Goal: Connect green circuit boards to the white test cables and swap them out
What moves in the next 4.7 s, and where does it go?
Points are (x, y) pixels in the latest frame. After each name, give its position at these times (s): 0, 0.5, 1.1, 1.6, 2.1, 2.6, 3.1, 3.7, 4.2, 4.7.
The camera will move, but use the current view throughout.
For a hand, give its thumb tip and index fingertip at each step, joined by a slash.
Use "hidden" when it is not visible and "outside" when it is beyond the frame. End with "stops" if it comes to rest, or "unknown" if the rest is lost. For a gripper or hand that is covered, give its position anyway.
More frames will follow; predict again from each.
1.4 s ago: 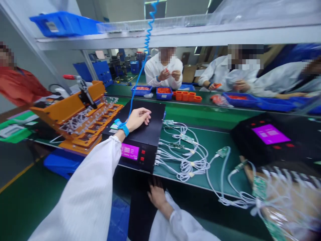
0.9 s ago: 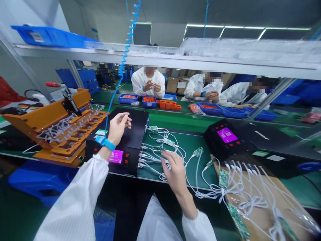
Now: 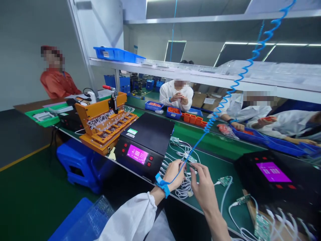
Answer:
green circuit board: (190, 165) (211, 158) (200, 158) (195, 151) (198, 158) (193, 153) (195, 150) (190, 147) (200, 138) hidden
green circuit board: (191, 159) (191, 159) hidden hidden hidden hidden hidden hidden hidden (175, 142)
bundle of white test cables: (184, 185) (189, 182) (192, 186) (193, 182) (194, 184) (192, 185) (194, 185) (190, 184) (192, 180) (190, 183)
left hand: (185, 162)/(187, 170) (185, 165)/(185, 175) (199, 170)/(196, 176) (190, 161)/(186, 161) (193, 155)/(191, 163) (193, 160)/(193, 168) (200, 161)/(200, 165) (195, 161)/(193, 168) (185, 155)/(184, 161) (186, 154)/(184, 155)
right hand: (192, 169)/(189, 163) (207, 159)/(206, 160) (207, 150)/(208, 155) (193, 153)/(196, 151) (195, 159)/(193, 157) (201, 158)/(197, 156) (191, 148)/(193, 151) (189, 140)/(194, 146) (199, 133)/(201, 133) (177, 146)/(174, 142)

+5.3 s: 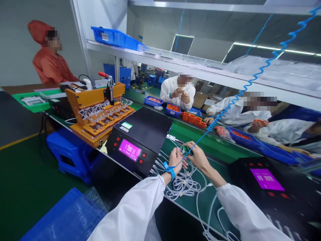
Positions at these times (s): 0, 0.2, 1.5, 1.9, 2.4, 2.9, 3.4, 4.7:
green circuit board: (185, 150) (187, 151) (184, 141) (203, 137) (182, 133) (174, 134) hidden hidden
green circuit board: (171, 138) (171, 138) (171, 138) (171, 138) (171, 138) (171, 138) (173, 137) (186, 150)
left hand: (179, 146)/(182, 152) (182, 148)/(182, 156) (186, 150)/(185, 158) (180, 152)/(179, 157) (179, 155)/(179, 153) (181, 156)/(181, 154) (178, 151)/(177, 150) (183, 152)/(182, 158)
right hand: (188, 153)/(181, 145) (190, 153)/(183, 146) (183, 138)/(187, 142) (205, 128)/(203, 131) (182, 127)/(181, 128) (175, 137)/(173, 133) (176, 140)/(172, 136) (195, 152)/(188, 145)

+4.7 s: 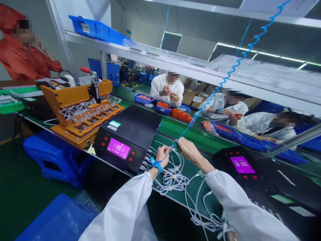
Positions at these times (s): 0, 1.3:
green circuit board: (175, 145) (191, 141)
left hand: (171, 147)/(171, 153) (178, 148)/(177, 146)
right hand: (183, 146)/(177, 140) (186, 138)/(187, 139)

